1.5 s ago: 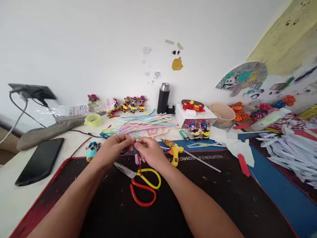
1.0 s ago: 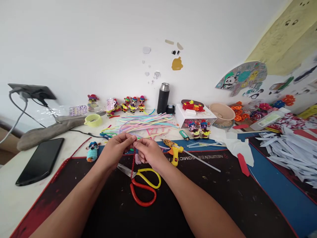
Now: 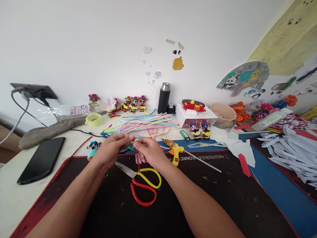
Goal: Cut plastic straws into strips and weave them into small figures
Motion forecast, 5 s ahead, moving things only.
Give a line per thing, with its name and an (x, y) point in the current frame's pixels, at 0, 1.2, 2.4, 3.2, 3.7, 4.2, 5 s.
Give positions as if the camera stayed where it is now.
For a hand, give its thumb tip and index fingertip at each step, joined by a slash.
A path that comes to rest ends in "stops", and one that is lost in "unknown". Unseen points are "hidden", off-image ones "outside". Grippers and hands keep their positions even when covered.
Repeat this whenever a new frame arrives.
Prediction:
left hand: (136, 137)/(133, 140) (138, 139)/(136, 140) (138, 140)/(140, 137) (137, 138)/(136, 136) (135, 141)/(134, 139) (135, 140)/(136, 137) (135, 141)/(141, 139)

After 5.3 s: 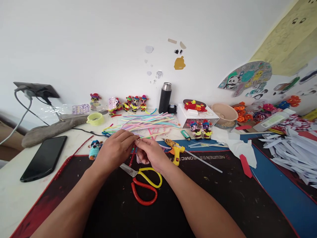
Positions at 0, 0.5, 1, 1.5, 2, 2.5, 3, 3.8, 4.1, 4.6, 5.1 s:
red pipe cleaner with pink piece: (135, 147) (137, 144) (137, 142) (138, 142) (137, 140) (136, 139) (137, 140) (141, 145) (139, 145) (137, 144) (136, 140)
left hand: (134, 141)/(141, 139) (137, 138)/(138, 138) (137, 138)/(137, 139) (136, 138)/(137, 138) (138, 138)/(136, 139) (136, 139)/(135, 141) (138, 139)/(138, 139) (137, 141)/(140, 138) (136, 140)/(139, 139) (138, 138)/(138, 140) (137, 140)/(135, 143)
right hand: (134, 141)/(139, 149) (134, 141)/(138, 147) (135, 140)/(138, 145) (137, 139)/(140, 144) (134, 141)/(137, 146) (134, 141)/(136, 146) (135, 142)/(137, 143) (137, 140)/(143, 142) (136, 140)/(141, 145) (134, 141)/(138, 147) (134, 143)/(138, 147)

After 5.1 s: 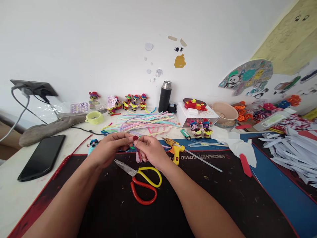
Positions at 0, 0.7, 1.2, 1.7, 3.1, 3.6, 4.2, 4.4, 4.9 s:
red pipe cleaner with pink piece: (136, 139) (135, 140) (135, 142) (135, 143) (133, 138) (134, 137) (137, 138) (133, 137) (136, 132)
left hand: (136, 139)/(134, 142) (135, 140)/(131, 146) (137, 141)/(131, 149) (137, 141)/(134, 145) (137, 139)/(136, 133) (135, 138)/(137, 131) (133, 137)/(138, 134) (134, 137)/(138, 130) (137, 139)/(134, 138)
right hand: (133, 142)/(137, 146) (133, 143)/(136, 147) (133, 146)/(135, 148) (135, 145)/(134, 148) (136, 137)/(139, 142) (135, 139)/(136, 144) (130, 142)/(136, 147) (133, 137)/(139, 148) (137, 134)/(140, 145)

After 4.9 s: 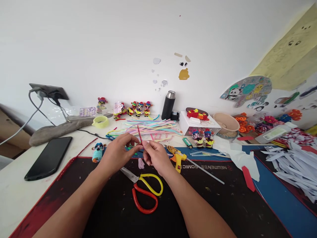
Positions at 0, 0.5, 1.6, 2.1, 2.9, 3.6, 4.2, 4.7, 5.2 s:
red pipe cleaner with pink piece: (141, 138) (139, 138) (141, 138) (137, 139) (140, 149) (141, 143) (138, 145) (140, 145) (142, 147)
left hand: (141, 145)/(138, 144) (140, 144)/(139, 143) (140, 145)/(137, 149) (137, 145)/(133, 150) (139, 147)/(136, 152) (138, 142)/(136, 144) (136, 140)/(135, 142) (137, 143)/(136, 145) (140, 148)/(138, 151)
right hand: (142, 140)/(143, 151) (141, 141)/(142, 154) (140, 142)/(144, 156) (145, 139)/(141, 140) (142, 148)/(135, 143) (136, 146)/(136, 153) (138, 148)/(137, 156) (143, 146)/(143, 153) (144, 145)/(146, 153)

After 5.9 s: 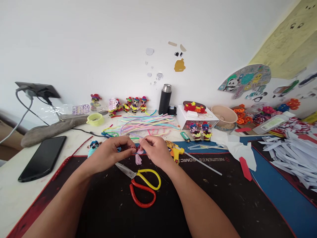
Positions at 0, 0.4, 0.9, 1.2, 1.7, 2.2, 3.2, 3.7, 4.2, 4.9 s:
red pipe cleaner with pink piece: (139, 149) (138, 148) (137, 140) (137, 138) (134, 140) (135, 141) stops
left hand: (137, 149)/(134, 153) (135, 147)/(132, 151) (134, 137)/(132, 142) (133, 136)/(131, 141) (135, 137)/(133, 140) (135, 139)/(132, 141) (138, 145)/(134, 149) (138, 147)/(135, 151) (137, 145)/(134, 150) (137, 141)/(133, 146)
right hand: (140, 139)/(140, 151) (138, 138)/(144, 152) (136, 137)/(136, 150) (136, 138)/(133, 150) (133, 141)/(131, 154) (136, 144)/(139, 155) (141, 142)/(145, 152) (140, 141)/(148, 152) (138, 141)/(144, 146) (138, 140)/(139, 147)

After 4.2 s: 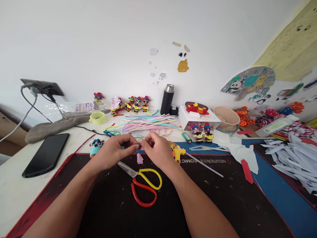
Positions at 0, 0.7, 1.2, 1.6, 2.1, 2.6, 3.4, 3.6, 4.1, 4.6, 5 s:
left hand: (140, 145)/(136, 150) (140, 140)/(136, 145) (140, 141)/(136, 148) (143, 147)/(140, 149) (141, 145)/(138, 147) (140, 145)/(137, 147) (142, 141)/(137, 144) (141, 140)/(138, 141) (140, 138)/(138, 139) stops
right hand: (140, 140)/(146, 145) (141, 139)/(142, 146) (140, 139)/(141, 145) (140, 140)/(141, 145) (137, 139)/(141, 145) (139, 139)/(142, 143) (139, 139)/(144, 145) (139, 140)/(145, 145) (139, 138)/(141, 147) (140, 136)/(139, 144) (141, 134)/(143, 144)

